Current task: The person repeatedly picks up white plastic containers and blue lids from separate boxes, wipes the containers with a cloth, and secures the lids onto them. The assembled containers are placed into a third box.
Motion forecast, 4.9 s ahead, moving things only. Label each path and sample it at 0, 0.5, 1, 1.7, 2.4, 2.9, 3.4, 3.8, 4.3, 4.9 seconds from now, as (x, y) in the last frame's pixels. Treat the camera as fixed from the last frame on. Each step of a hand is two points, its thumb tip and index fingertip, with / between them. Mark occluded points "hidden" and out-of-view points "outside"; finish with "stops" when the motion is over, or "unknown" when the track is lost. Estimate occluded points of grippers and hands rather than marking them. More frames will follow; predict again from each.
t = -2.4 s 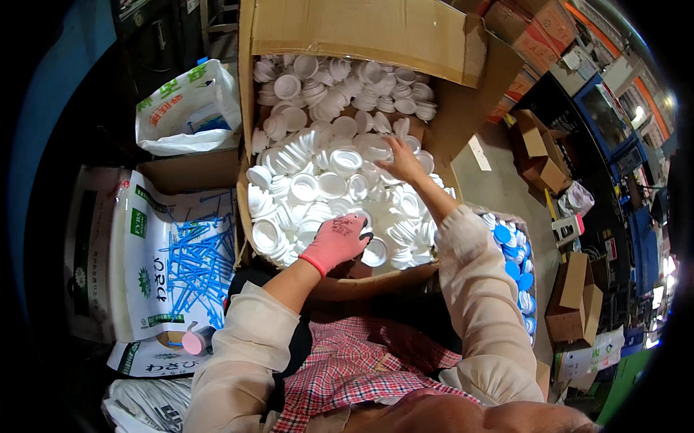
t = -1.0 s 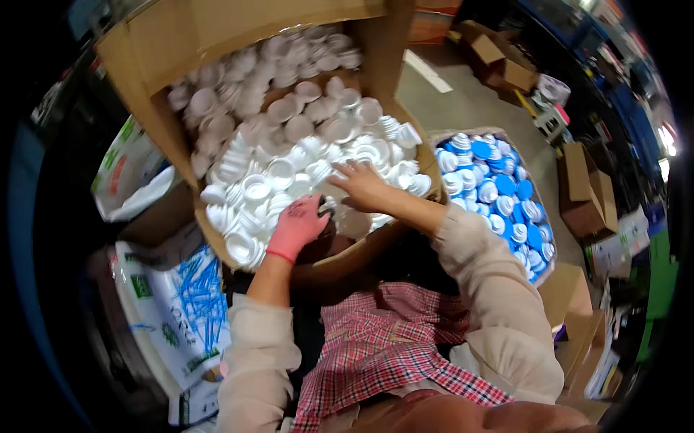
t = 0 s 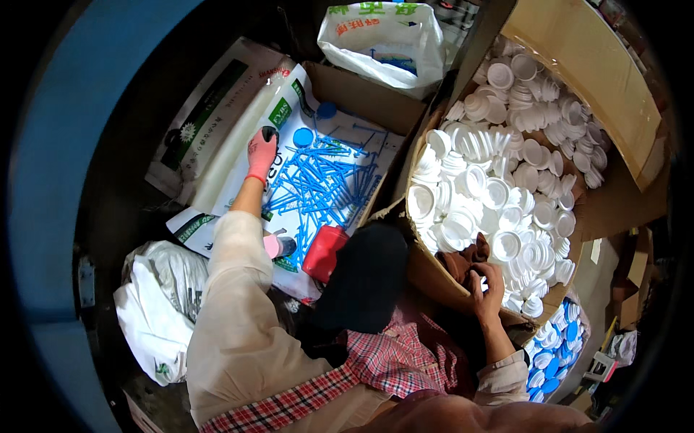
brown cloth: (464, 263) (464, 263) (464, 263) (464, 263) (482, 265) (504, 257) (493, 266) (476, 266) stops
blue plastic lid: (304, 137) (304, 137) (331, 130) (414, 180) (531, 226) (542, 241) (529, 256) (533, 230) (546, 254) (543, 242)
blue plastic lid: (325, 110) (325, 110) (325, 110) (421, 142) (466, 166) stops
white ribbed plastic container: hidden hidden hidden hidden hidden hidden hidden (544, 251) (537, 262) (557, 259)
left hand: (275, 134)/(269, 132) (302, 138)/(305, 126) (324, 125)/(321, 122) (385, 170)/(410, 164) (508, 188)/(515, 189) (517, 201)/(528, 207) (514, 225)/(515, 233) (503, 173)/(527, 199) (527, 208)/(537, 224) (508, 181)/(536, 211)
right hand: (475, 274)/(477, 269) (481, 285)/(482, 286) (480, 286)/(481, 287) (474, 275)/(477, 269) (506, 259)/(508, 260) (509, 256)/(517, 244) (514, 250)/(524, 239) (542, 257)/(551, 244) (553, 265)/(553, 252) (560, 271)/(571, 249)

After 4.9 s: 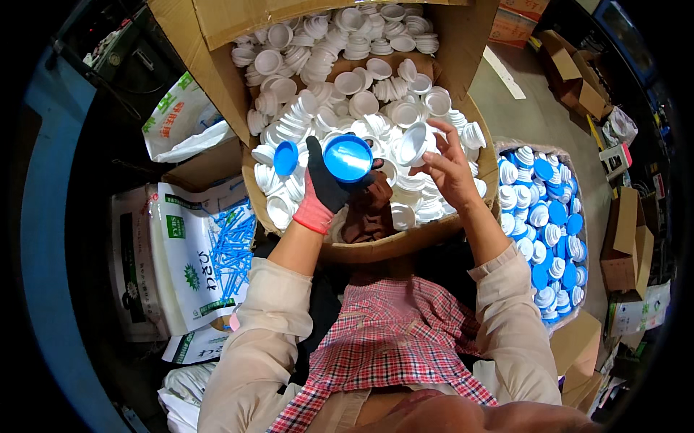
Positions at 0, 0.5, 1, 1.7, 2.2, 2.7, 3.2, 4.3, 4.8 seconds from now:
blue plastic lid: (348, 158) (347, 155) (351, 158) (369, 161) (371, 158) (451, 163) (558, 191) (543, 186) hidden
white ribbed plastic container: (416, 145) (384, 159) (363, 166) (372, 172) (371, 157) (451, 169) (559, 189) (544, 184) hidden
left hand: (308, 137)/(357, 132) (336, 151)/(353, 126) (326, 150)/(358, 130) (370, 175)/(368, 143) (347, 148)/(358, 154) (378, 175)/(382, 155) (369, 181)/(372, 162) (353, 161)/(353, 160) (285, 148)/(278, 129)
right hand: (426, 152)/(426, 124) (381, 187)/(389, 140) (360, 192)/(370, 147) (381, 172)/(380, 148) (402, 148)/(393, 144) (472, 172)/(465, 167) (566, 197)/(565, 197) (539, 192)/(552, 180) (484, 179)/(485, 168)

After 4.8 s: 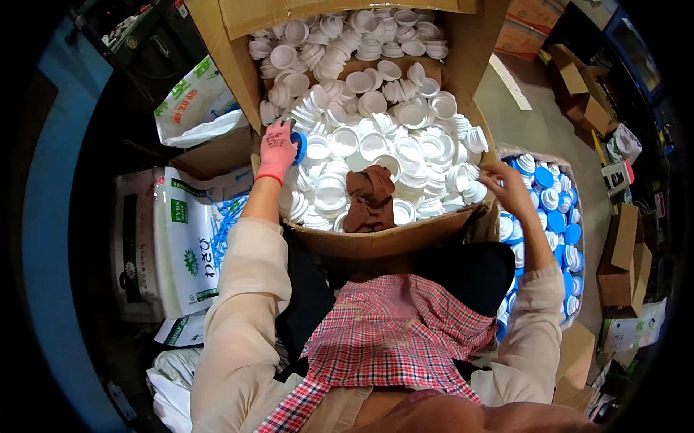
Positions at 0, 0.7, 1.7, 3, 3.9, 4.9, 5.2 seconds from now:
brown cloth: (370, 199) (375, 194) (379, 195) (382, 208) stops
blue plastic lid: (296, 147) (297, 154) (324, 149) (355, 152) (379, 151) (369, 163) (373, 165)
white ribbed plastic container: hidden hidden hidden (425, 160) (382, 197) (382, 164) (383, 167)
left hand: (292, 141)/(287, 122) (298, 143)/(292, 140) (302, 129)/(327, 129) (327, 121)/(368, 127) (372, 146)/(387, 127) (352, 134)/(390, 136) (390, 177)/(387, 140)
right hand: (483, 180)/(485, 170) (381, 180)/(389, 173) (377, 173)/(376, 165) (420, 181)/(422, 137) (396, 213)/(376, 176) (392, 189)/(385, 150) (396, 191)/(383, 154)

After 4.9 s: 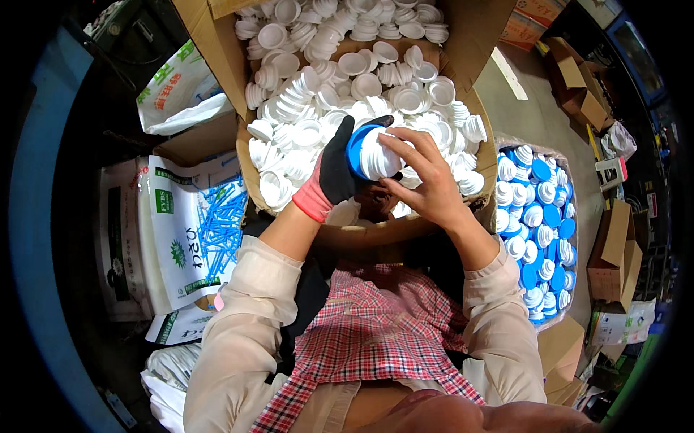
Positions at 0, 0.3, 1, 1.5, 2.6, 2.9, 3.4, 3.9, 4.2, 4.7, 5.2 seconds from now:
brown cloth: (375, 200) (375, 200) (375, 200) (375, 200) (375, 200) (375, 200) (389, 193) (382, 193) (380, 195) (380, 193) (374, 176)
blue plastic lid: (365, 152) (370, 155) (381, 146) (393, 141) (386, 141) (382, 142) (569, 201) (558, 209) (557, 209) hidden hidden
white ribbed plastic container: (381, 154) (381, 157) (382, 153) (394, 149) (386, 141) (382, 146) (571, 200) (558, 207) (557, 206) hidden hidden
left hand: (347, 120)/(388, 123) (388, 168)/(385, 128) (381, 158)/(386, 129) (383, 154)/(384, 135) (347, 145)/(347, 136) (358, 140)/(365, 144) (377, 158)/(383, 157) (385, 158)/(386, 161) (389, 168)/(389, 168) (383, 163)/(382, 163) (360, 152)/(364, 147)
right hand: (390, 181)/(385, 140) (394, 183)/(382, 144) (390, 171)/(395, 130) (412, 143)/(404, 127) (396, 157)/(406, 124) (378, 178)/(390, 129) (561, 197)/(568, 197) (552, 207)/(563, 206) (551, 203)/(562, 206) (539, 194)/(549, 189) (362, 231)/(359, 218)

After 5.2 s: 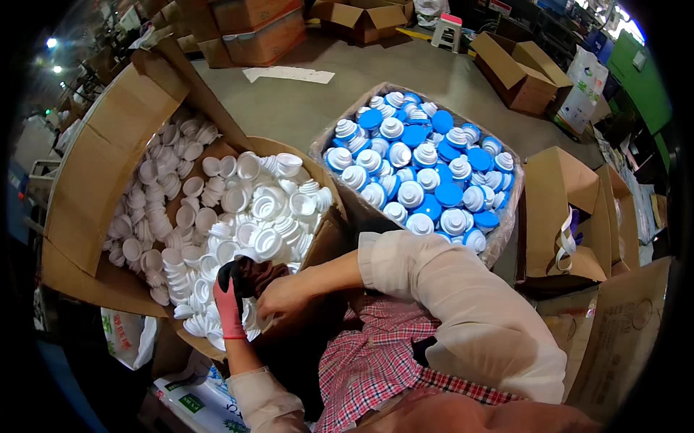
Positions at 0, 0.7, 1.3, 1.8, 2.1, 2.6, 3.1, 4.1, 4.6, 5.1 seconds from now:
blue plastic lid: hidden hidden hidden hidden hidden hidden hidden (282, 387) (270, 375) (237, 372)
left hand: (233, 274)/(235, 267) (231, 273)/(232, 266) (225, 271)/(230, 266) (233, 271)/(238, 267) (235, 271)/(237, 265) (236, 273)/(237, 265) (237, 273)/(237, 266) (244, 402)/(238, 403) (284, 370)/(265, 371) (216, 321)/(208, 323)
right hand: (281, 318)/(272, 312) (263, 306)/(256, 293) (259, 305)/(249, 290) (264, 304)/(258, 291) (263, 302)/(259, 292) (265, 304)/(261, 292) (269, 307)/(257, 292) (296, 314)/(276, 315) (301, 314)/(280, 313) (301, 320)/(281, 315)

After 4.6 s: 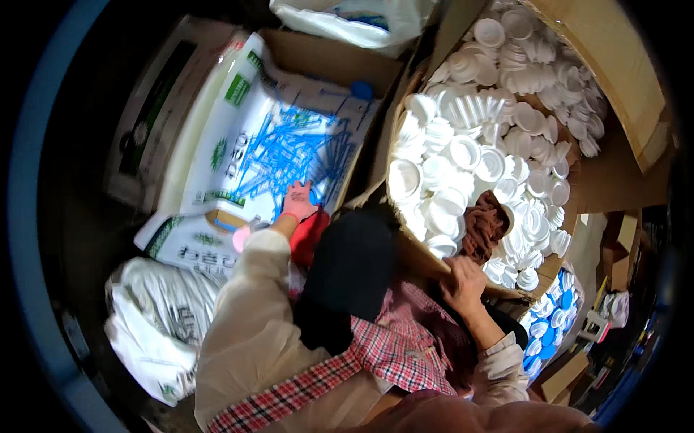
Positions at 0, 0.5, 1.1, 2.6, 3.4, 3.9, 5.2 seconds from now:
brown cloth: (484, 227) (484, 227) (480, 227) (501, 263) (523, 257) (505, 271) (495, 269)
blue plastic lid: (313, 196) (331, 177) (384, 119) (516, 243) (523, 235) hidden (548, 241)
blue plastic lid: (361, 91) (359, 95) (396, 96) hidden (513, 204) (461, 213) (461, 213)
left hand: (318, 206)/(309, 180) (359, 108)/(350, 95) (355, 134)/(370, 79) (506, 189)/(517, 222) (511, 205)/(510, 195) (512, 211)/(517, 229) (536, 217)/(534, 211)
right hand: (444, 281)/(449, 262) (439, 283)/(445, 261) (479, 245)/(492, 225) (518, 238)/(527, 228) (522, 250)/(536, 237) (510, 244)/(523, 236) (531, 255)/(548, 226)

